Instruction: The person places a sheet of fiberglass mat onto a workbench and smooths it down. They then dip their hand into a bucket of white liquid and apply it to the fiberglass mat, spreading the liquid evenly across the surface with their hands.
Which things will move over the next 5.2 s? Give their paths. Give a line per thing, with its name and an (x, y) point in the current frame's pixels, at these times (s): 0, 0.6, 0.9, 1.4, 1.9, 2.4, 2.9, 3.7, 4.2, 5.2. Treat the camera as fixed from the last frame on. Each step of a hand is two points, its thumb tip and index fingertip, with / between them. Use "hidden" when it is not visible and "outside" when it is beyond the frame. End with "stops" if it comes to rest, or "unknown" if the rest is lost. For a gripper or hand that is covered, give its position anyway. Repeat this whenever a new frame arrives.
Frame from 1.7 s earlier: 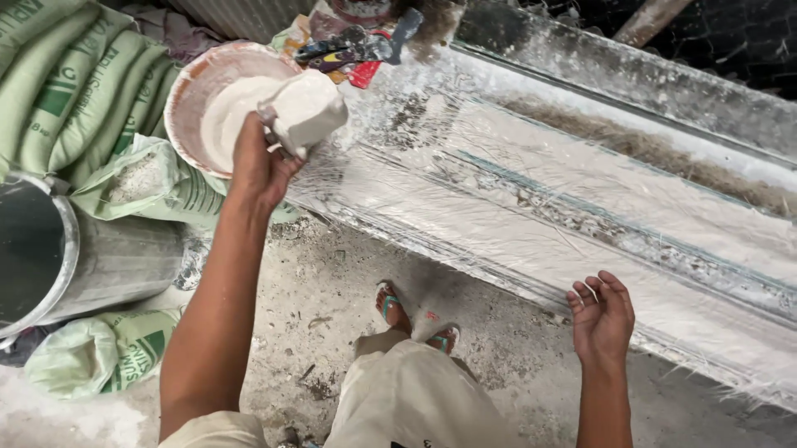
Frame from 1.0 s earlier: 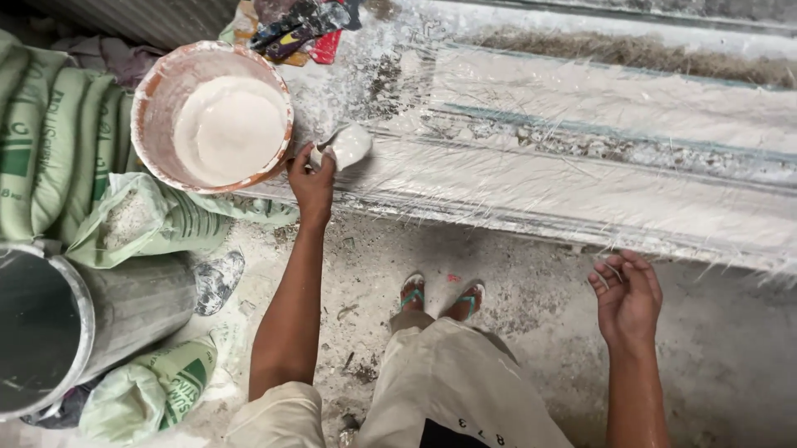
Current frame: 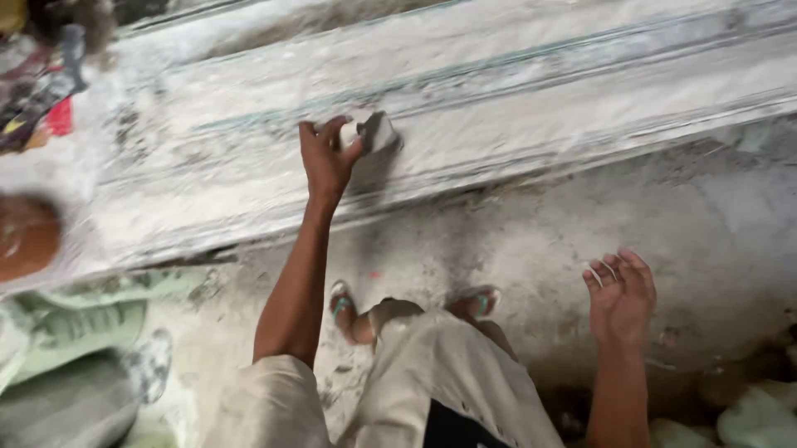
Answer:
small white plastic scoop: (371, 132) (730, 22) outside outside outside outside outside (387, 138) (168, 216) (88, 170)
left hand: (359, 146)/(345, 132) (666, 48)/(664, 21) outside outside outside outside (793, 39)/(778, 29) (375, 141)/(360, 141) (186, 216)/(154, 211) (110, 188)/(105, 195)
right hand: (626, 270)/(624, 261) outside outside outside outside outside outside (613, 70)/(601, 71) (442, 78)/(432, 76) (247, 134)/(223, 117)

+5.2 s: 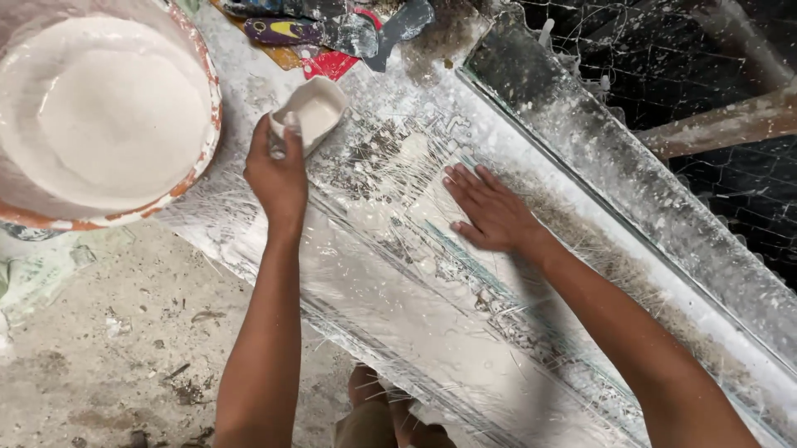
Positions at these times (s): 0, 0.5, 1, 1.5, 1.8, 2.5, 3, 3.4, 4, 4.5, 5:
small white plastic scoop: (311, 112) (250, 114) (261, 118) stops
left hand: (292, 125)/(272, 113) (266, 151)/(225, 139) (504, 378)/(478, 342) outside outside outside outside outside outside outside outside
right hand: (453, 221)/(447, 177) (440, 214)/(430, 167) (549, 292)/(532, 240) (748, 446)/(726, 387) outside outside outside outside outside outside outside

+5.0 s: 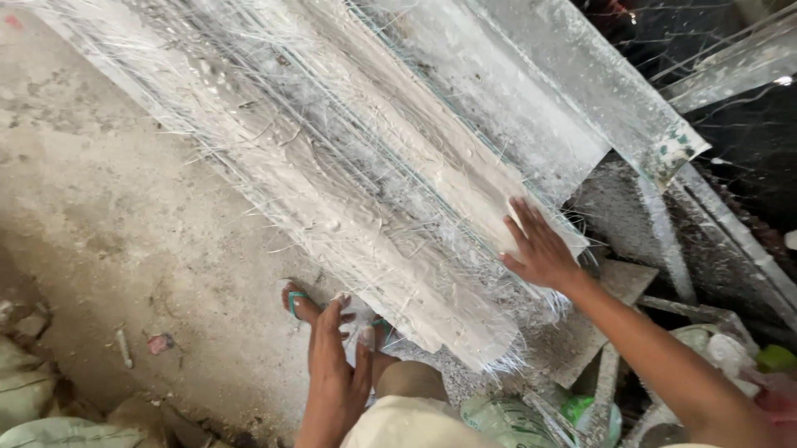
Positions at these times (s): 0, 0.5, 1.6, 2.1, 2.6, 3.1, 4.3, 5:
left hand: (367, 332)/(341, 296) (339, 298)/(314, 257) outside outside outside outside outside outside
right hand: (496, 250)/(502, 205) (393, 146)/(405, 94) outside outside outside outside outside outside

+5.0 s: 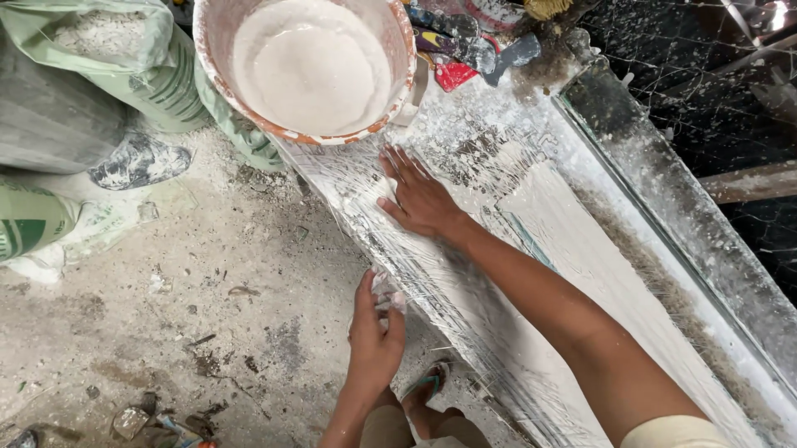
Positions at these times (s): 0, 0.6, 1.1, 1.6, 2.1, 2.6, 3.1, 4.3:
left hand: (396, 304)/(371, 270) (438, 370)/(405, 329) outside outside outside outside outside outside
right hand: (382, 199)/(406, 188) (485, 320)/(496, 289) outside/(618, 430) outside outside outside outside outside

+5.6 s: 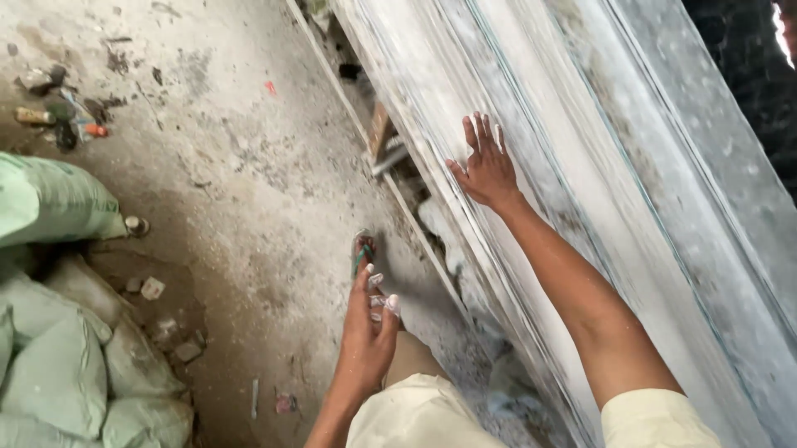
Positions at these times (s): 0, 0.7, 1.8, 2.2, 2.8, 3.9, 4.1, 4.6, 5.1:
left hand: (390, 299)/(362, 266) (230, 17)/(212, 1) outside outside outside outside outside outside outside
right hand: (447, 162)/(469, 119) outside outside outside outside outside outside outside outside

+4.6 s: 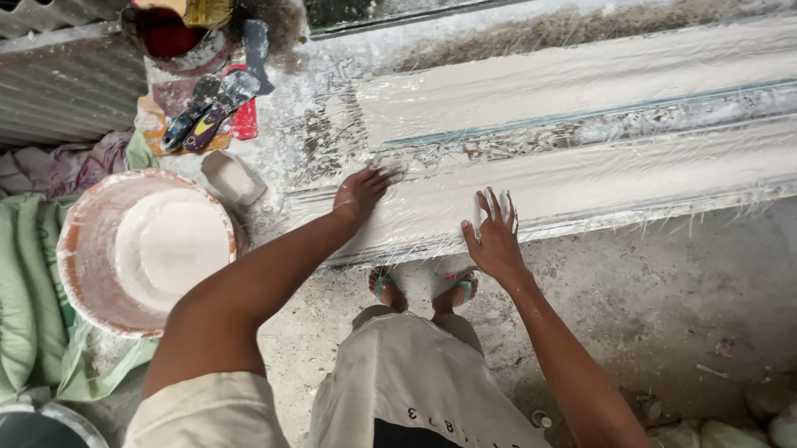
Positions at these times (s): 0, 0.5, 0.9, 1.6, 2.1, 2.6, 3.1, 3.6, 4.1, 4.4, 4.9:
left hand: (353, 202)/(387, 186) (465, 183)/(465, 169) (332, 196)/(365, 187) (457, 175)/(478, 160) (576, 153)/(597, 139) (696, 134)/(715, 120) outside outside outside outside outside
right hand: (464, 224)/(484, 246) (455, 205)/(474, 196) (422, 199)/(436, 173) (505, 179)/(527, 157) (622, 187)/(642, 164) (740, 158)/(755, 140) outside outside outside outside outside

